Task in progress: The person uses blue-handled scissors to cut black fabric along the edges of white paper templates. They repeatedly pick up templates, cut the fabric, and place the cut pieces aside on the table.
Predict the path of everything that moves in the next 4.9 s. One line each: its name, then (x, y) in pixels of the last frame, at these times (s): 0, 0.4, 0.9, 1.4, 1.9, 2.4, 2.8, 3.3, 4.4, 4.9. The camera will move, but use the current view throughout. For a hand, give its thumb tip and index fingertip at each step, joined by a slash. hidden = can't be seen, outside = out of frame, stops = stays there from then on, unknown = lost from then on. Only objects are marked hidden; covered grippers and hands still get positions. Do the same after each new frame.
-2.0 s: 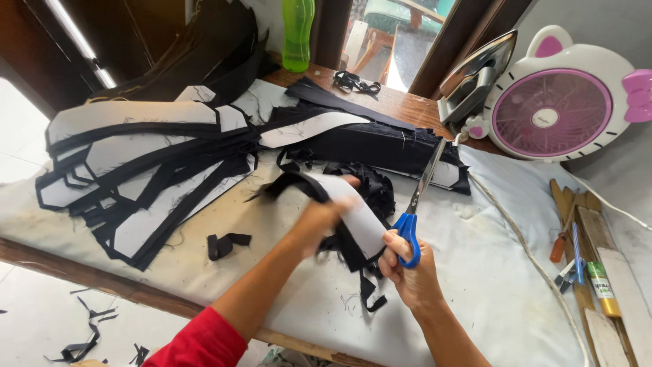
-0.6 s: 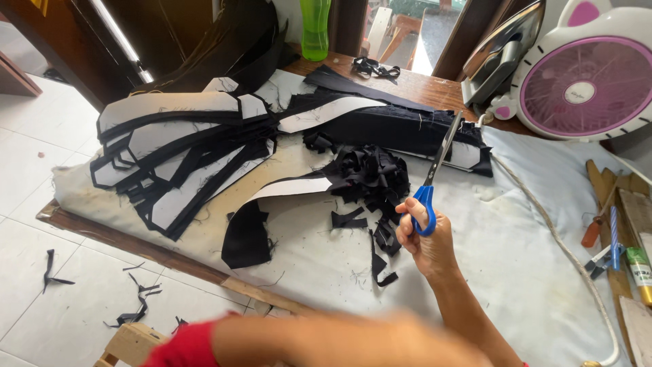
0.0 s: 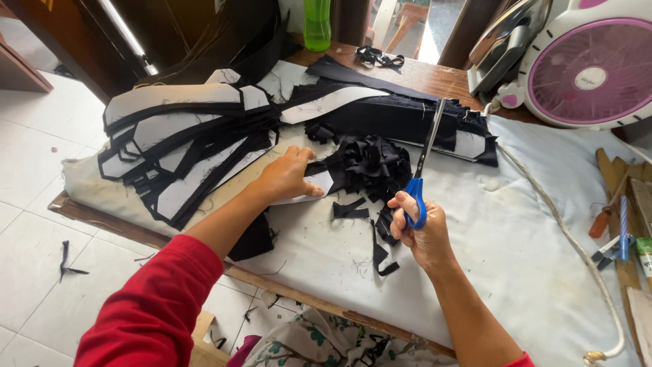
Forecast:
blue-handled scissors: (417, 177) (396, 187) (380, 196) (378, 200) (376, 202) (376, 200) (375, 203) (377, 202) (450, 172) (447, 168)
black fabric strip with white template: (267, 198) (320, 190) (325, 203) (303, 193) (299, 195) (299, 197) (297, 197) (293, 196) (332, 179) (346, 150)
left hand: (322, 198)/(313, 158) (350, 142)/(343, 145) (344, 149)/(331, 145) (352, 148)/(348, 158) (353, 151)/(343, 163) (352, 152)/(338, 162) (347, 149)/(347, 157) (346, 148)/(336, 159) (406, 231)/(408, 233) (389, 161)/(392, 167)
right hand: (400, 191)/(392, 204) (389, 202)/(373, 217) (376, 213)/(367, 236) (375, 218)/(370, 241) (374, 220)/(369, 242) (370, 219)/(371, 242) (365, 222)/(375, 245) (368, 222)/(377, 245) (416, 187)/(419, 190) (419, 183)/(418, 197)

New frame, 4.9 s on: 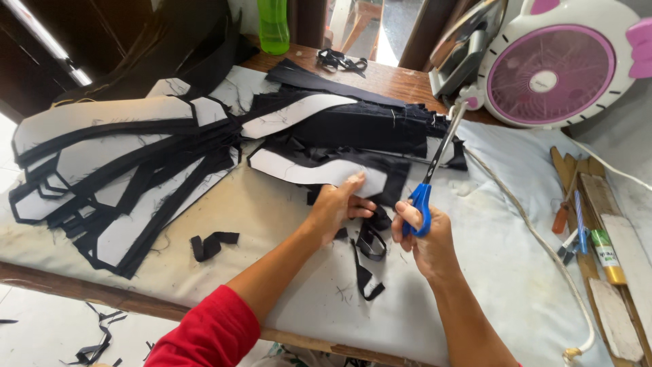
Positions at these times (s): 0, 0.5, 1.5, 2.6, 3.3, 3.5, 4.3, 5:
blue-handled scissors: (426, 182) (361, 216) (369, 207) (374, 205) (378, 205) (378, 205) (356, 224) (353, 228)
black fabric strip with white template: (321, 171) (281, 158) (297, 168) (303, 176) (304, 177) (304, 177) (276, 148) (272, 149)
left hand: (364, 176)/(366, 180) (314, 140)/(327, 149) (337, 159)/(347, 159) (347, 165)/(362, 170) (349, 167)/(363, 177) (348, 166)/(363, 182) (315, 144)/(317, 151) (311, 148)/(317, 155)
right hand: (398, 200)/(398, 214) (364, 237)/(356, 261) (368, 225)/(358, 251) (364, 222)/(365, 249) (368, 219)/(367, 248) (367, 221)/(368, 248) (354, 241)/(358, 268) (347, 249)/(359, 275)

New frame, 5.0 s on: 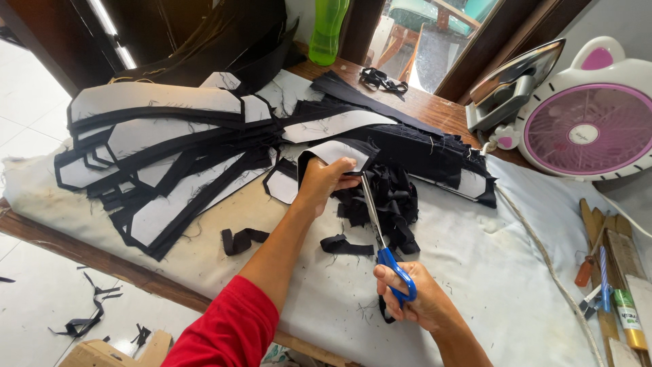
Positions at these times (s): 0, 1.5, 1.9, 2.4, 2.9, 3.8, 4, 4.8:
blue-handled scissors: (383, 247) (403, 230) (434, 220) (440, 218) (402, 232) (481, 220) (476, 220) (464, 216)
black fabric strip with white template: (314, 156) (155, 110) stops
black fabric strip with white template: (337, 123) (337, 123) (337, 123) (336, 116) (364, 160) (393, 193) (391, 209) (372, 201)
left hand: (354, 162)/(357, 169) (256, 120)/(254, 117) (350, 143)/(349, 143) (342, 113)/(346, 117) (333, 141)/(346, 138) (418, 213)/(420, 250) (426, 240)/(428, 229) (411, 195)/(409, 176)
right hand: (374, 267)/(382, 296) (394, 248)/(393, 273) (415, 230)/(411, 250) (419, 227)/(413, 247) (385, 249)/(390, 271) (451, 226)/(443, 231) (448, 226)/(439, 231) (445, 226)/(425, 237)

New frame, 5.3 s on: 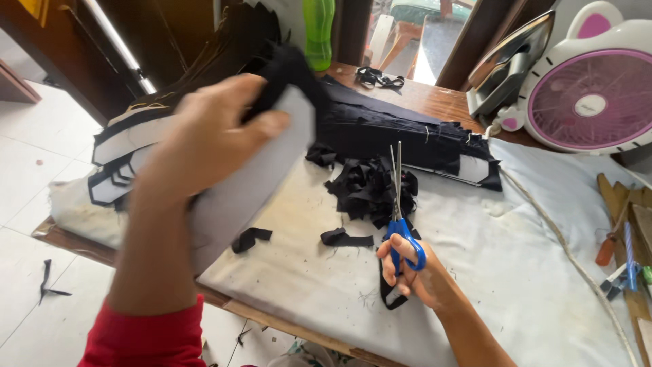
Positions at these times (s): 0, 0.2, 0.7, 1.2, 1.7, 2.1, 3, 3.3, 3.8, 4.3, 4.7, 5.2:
blue-handled scissors: (397, 217) (395, 221) (395, 223) (393, 225) (394, 224) (393, 224) (391, 224) (391, 225) (405, 217) (424, 208) (406, 215) (394, 222)
black fabric strip with white template: (250, 178) (315, 221) (320, 214) (324, 220) (324, 222) (323, 221) (324, 221) (323, 219) (325, 227) (325, 227) (315, 223) (312, 183)
left hand: (279, 116)/(278, 98) (355, 162)/(340, 141) (350, 157)/(354, 160) (358, 169)/(349, 160) (358, 172)/(356, 162) (359, 171)/(365, 171) (357, 169)/(348, 159) (355, 167)/(349, 157) (352, 166)/(345, 144) (341, 219)/(342, 224) (339, 168)/(348, 179) (348, 169)/(341, 174)
right hand: (392, 236)/(379, 257) (390, 238)/(379, 259) (391, 242)/(382, 264) (389, 244)/(383, 266) (390, 243)/(383, 267) (390, 243)/(382, 267) (382, 244)/(386, 266) (382, 244)/(388, 270) (394, 234)/(391, 258) (413, 217)/(401, 239) (396, 227)/(389, 252) (392, 240)/(383, 268)

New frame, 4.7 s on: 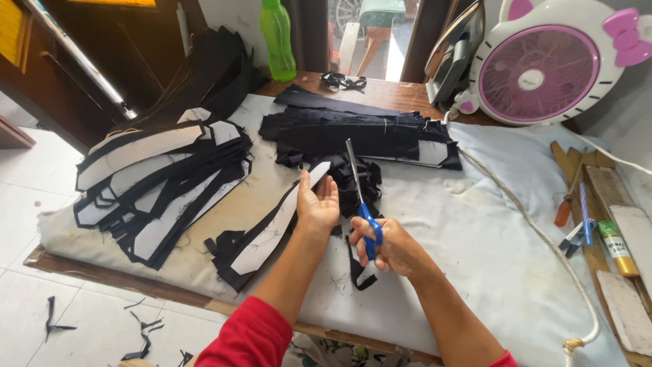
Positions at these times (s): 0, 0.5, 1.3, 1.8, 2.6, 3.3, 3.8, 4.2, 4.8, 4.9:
blue-handled scissors: (362, 203) (350, 210) (352, 209) (353, 207) (347, 214) (355, 205) (355, 206) (357, 204) stops
black fabric strip with white template: (278, 221) (268, 184) (247, 183) (266, 164) (245, 165) (261, 170) (263, 171) (267, 171) (273, 172) (272, 172)
left hand: (303, 170)/(316, 180) (311, 169)/(305, 175) (269, 152)/(282, 153) (301, 158)/(311, 155) (295, 151)/(308, 149) (317, 160)/(329, 158) (319, 161)/(335, 164) (322, 163)/(336, 170) (327, 166)/(340, 176) (328, 167)/(343, 175)
right hand: (353, 215)/(352, 239) (349, 226)/(346, 254) (352, 225)/(349, 250) (351, 223)/(349, 249) (348, 230)/(345, 256) (355, 220)/(348, 247) (349, 222)/(352, 246) (351, 219)/(350, 244) (355, 214)/(352, 242) (354, 214)/(353, 242)

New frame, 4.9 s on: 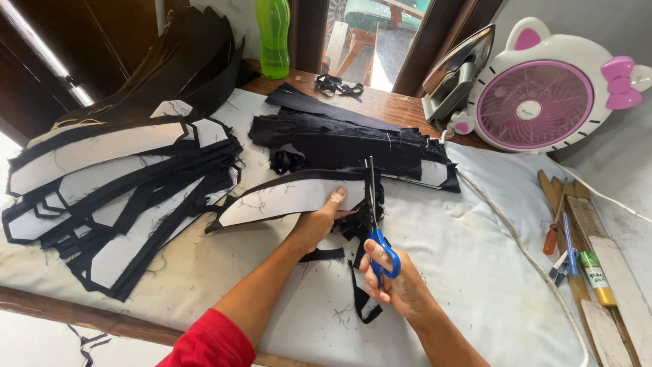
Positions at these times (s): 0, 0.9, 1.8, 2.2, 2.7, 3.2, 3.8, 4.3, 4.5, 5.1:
blue-handled scissors: (374, 227) (420, 210) (350, 246) (349, 247) (346, 249) (347, 249) (346, 249) (387, 220) (408, 211) (425, 215)
black fabric strip with white template: (292, 198) (306, 202) (266, 138) (277, 142) (276, 142) (277, 143) (277, 143) (318, 174) (359, 209) (319, 179)
left hand: (343, 188)/(352, 194) (356, 208)/(357, 211) (287, 158)/(293, 158) (302, 158)/(309, 168) (301, 158)/(310, 166) (306, 161)/(307, 178) (306, 162)/(309, 178) (312, 185)/(334, 173) (323, 207)/(328, 222) (254, 163)/(296, 150)
right hand: (367, 241)/(363, 271) (400, 218)/(387, 227) (352, 268)/(350, 294) (348, 268)/(351, 295) (342, 271)/(351, 296) (341, 271)/(351, 295) (341, 271)/(351, 296) (382, 240)/(359, 252) (404, 231)/(379, 237) (419, 215)/(393, 230)

